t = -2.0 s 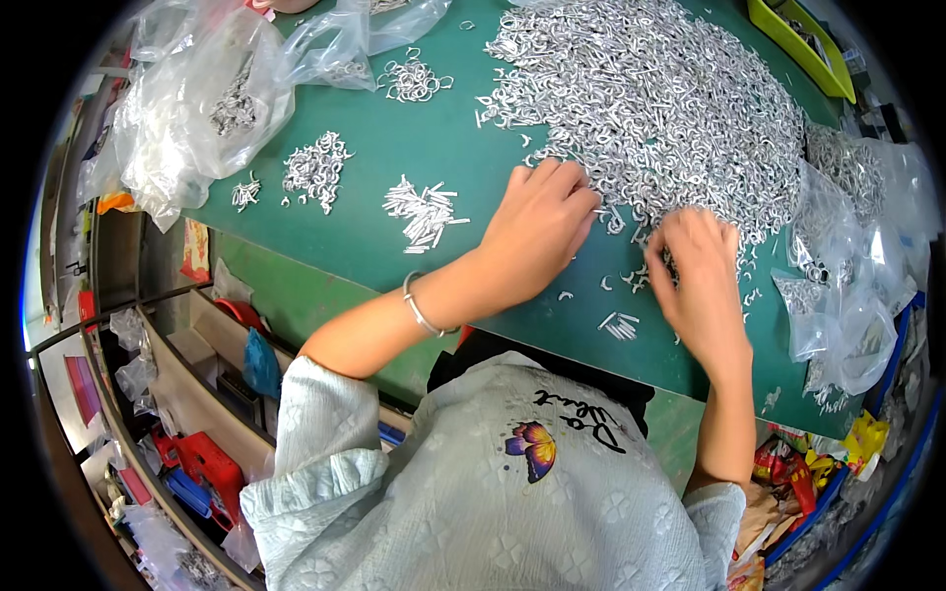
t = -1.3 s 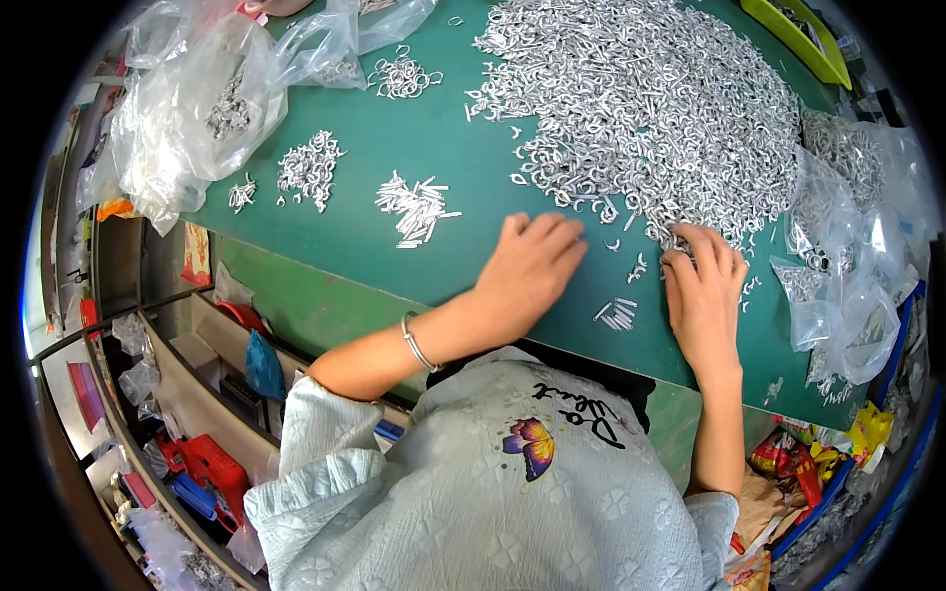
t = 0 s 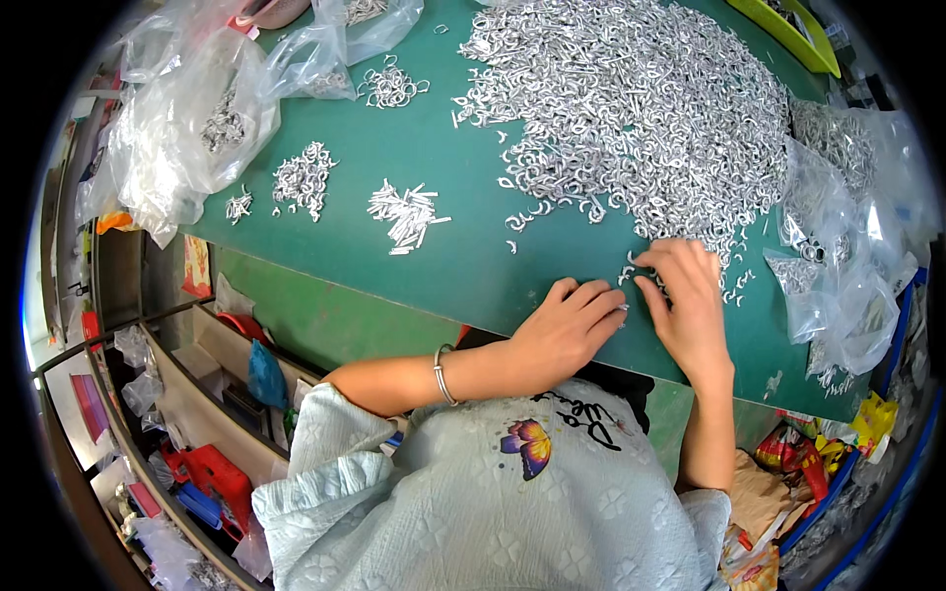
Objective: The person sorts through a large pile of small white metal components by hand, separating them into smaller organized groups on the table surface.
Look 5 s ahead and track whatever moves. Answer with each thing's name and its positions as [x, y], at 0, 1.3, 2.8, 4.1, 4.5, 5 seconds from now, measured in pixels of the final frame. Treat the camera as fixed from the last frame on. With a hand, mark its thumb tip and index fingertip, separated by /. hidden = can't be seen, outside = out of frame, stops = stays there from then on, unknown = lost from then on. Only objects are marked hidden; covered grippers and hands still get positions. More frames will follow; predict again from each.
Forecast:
left hand: [590, 335]/[622, 314] [562, 223]/[562, 212] [528, 196]/[533, 177] [533, 177]/[551, 164] [543, 169]/[548, 163] [539, 209]/[559, 188]
right hand: [638, 284]/[642, 271] [636, 254]/[643, 243] [646, 249]/[636, 232] [623, 243]/[625, 240] [611, 215]/[610, 209] [619, 286]/[618, 273]

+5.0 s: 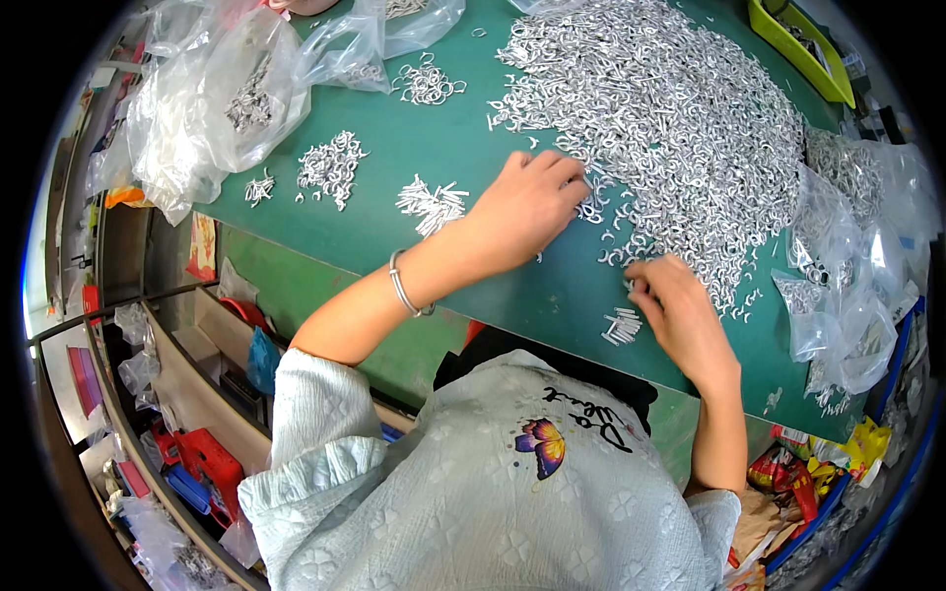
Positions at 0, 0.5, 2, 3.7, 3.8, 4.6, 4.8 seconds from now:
small white metal piece: hidden hidden [670, 250] [635, 295] [634, 294] hidden hidden
left hand: [563, 218]/[584, 199] [554, 220]/[558, 207] [575, 244]/[589, 238] [628, 311]/[629, 305] [628, 311]/[629, 304] outside [595, 72]/[597, 64]
right hand: [635, 297]/[635, 285] [596, 219]/[600, 206] [672, 256]/[663, 240] [641, 303]/[637, 293] [642, 302]/[638, 292] [658, 301]/[655, 292] [667, 307]/[662, 299]

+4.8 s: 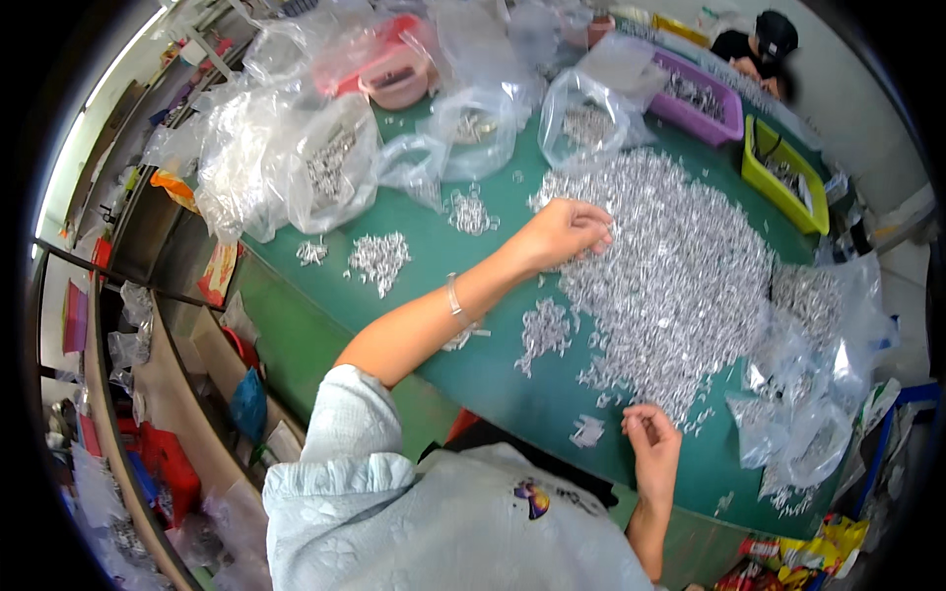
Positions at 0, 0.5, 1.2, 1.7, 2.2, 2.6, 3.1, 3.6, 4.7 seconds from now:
left hand: [596, 228]/[600, 219] [536, 350]/[547, 324] [530, 348]/[541, 322] [516, 345]/[526, 325] [530, 351]/[539, 337] [525, 329]/[532, 318] [520, 327]/[528, 318] [523, 346]/[531, 329] [524, 352]/[525, 346]
right hand: [628, 419]/[624, 413] [593, 358]/[597, 346] [586, 366]/[593, 366] [563, 323]/[571, 317] [598, 325]/[598, 320] [612, 366]/[608, 359] [606, 414]/[608, 406] [570, 355]/[569, 345] [610, 371]/[613, 368]

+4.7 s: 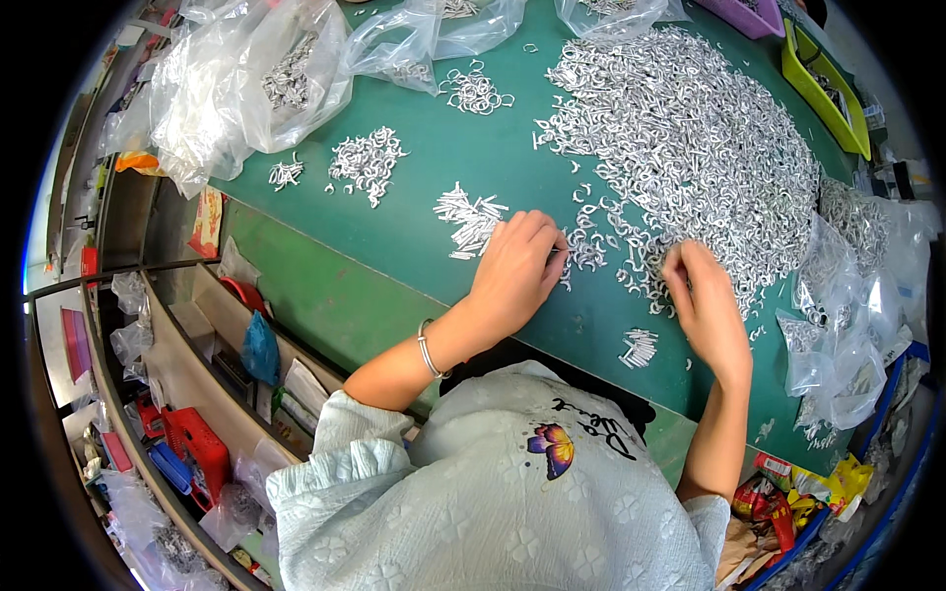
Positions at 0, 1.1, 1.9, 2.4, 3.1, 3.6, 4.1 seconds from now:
small bunch of straight white metal pins: [639, 349] [639, 349] [565, 371] [523, 382] [472, 216] hidden hidden
left hand: [559, 255]/[560, 247] [610, 323]/[632, 301] [590, 330]/[628, 361] [550, 346]/[545, 384] [483, 203]/[478, 184] [650, 259]/[668, 239] [645, 249]/[656, 242]
right hand: [662, 279]/[667, 276] [656, 330]/[658, 324] [603, 395]/[601, 354] [624, 394]/[624, 385] [688, 355]/[712, 330] [634, 323]/[654, 283] [704, 280]/[710, 278]

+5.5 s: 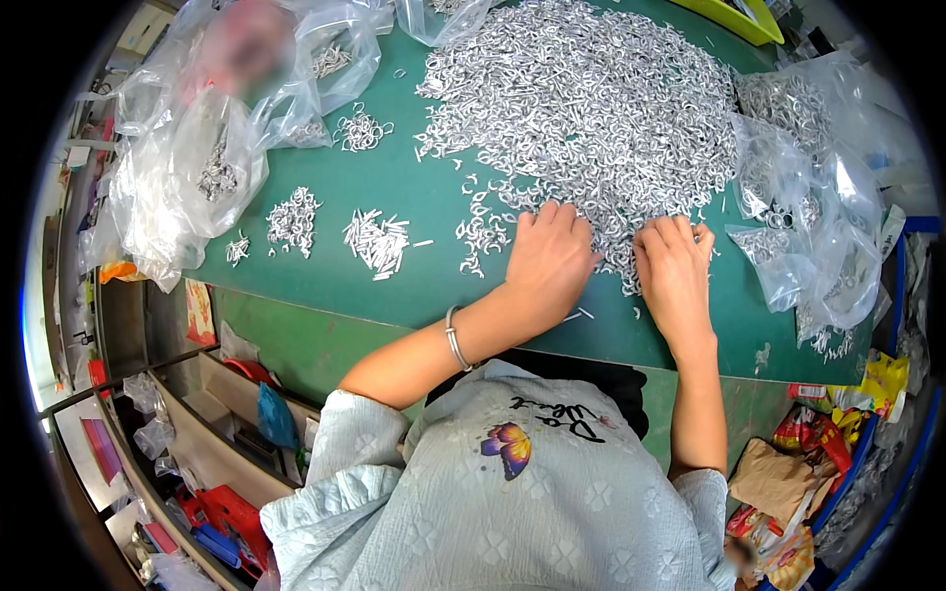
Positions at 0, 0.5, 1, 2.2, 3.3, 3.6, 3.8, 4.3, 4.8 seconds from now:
left hand: [590, 257]/[584, 240] [581, 246]/[584, 239] [565, 303]/[569, 293] [564, 263]/[581, 242] [572, 210]/[596, 193] [578, 216]/[588, 200] [576, 218]/[579, 210] [580, 263]/[583, 257] [592, 317]/[603, 295]
right hand: [638, 245]/[642, 242] [659, 246]/[662, 240] [641, 275]/[641, 264] [657, 263]/[664, 255] [617, 224]/[625, 220] [626, 224]/[630, 220] [628, 261]/[632, 261] [610, 221]/[610, 216] [624, 290]/[630, 287]

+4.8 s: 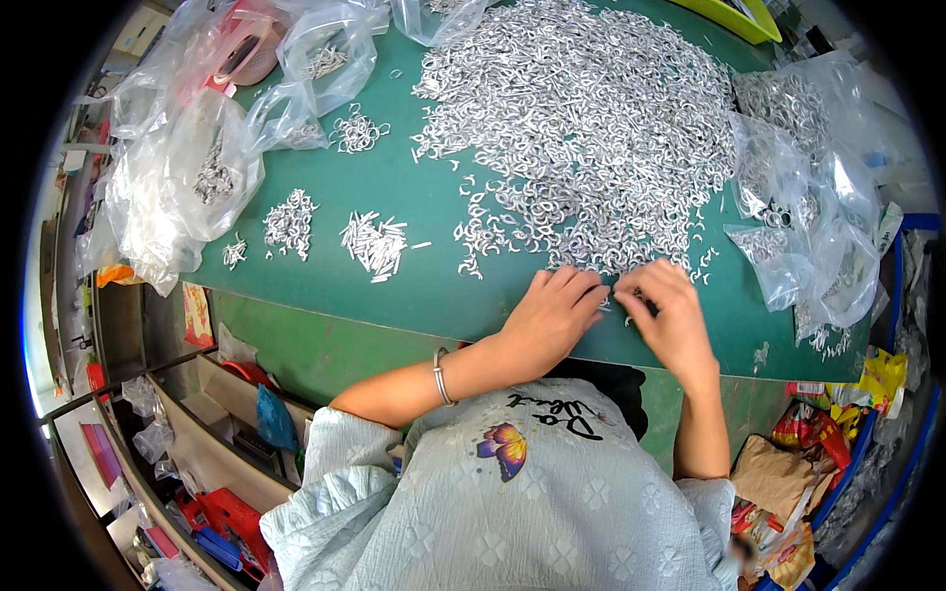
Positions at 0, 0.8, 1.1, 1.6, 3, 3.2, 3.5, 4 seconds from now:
left hand: [591, 317]/[602, 295] [583, 332]/[592, 316] [569, 291]/[577, 266] [556, 268]/[576, 253] [577, 218]/[585, 212] [574, 212]/[581, 210] [572, 215]/[583, 205] [584, 214]/[583, 206]
right hand: [623, 291]/[629, 287] [625, 302]/[629, 300] [596, 309]/[602, 303] [623, 250]/[624, 230] [625, 229]/[628, 218] [619, 237]/[626, 227] [645, 234]/[651, 231] [652, 221]/[660, 217]

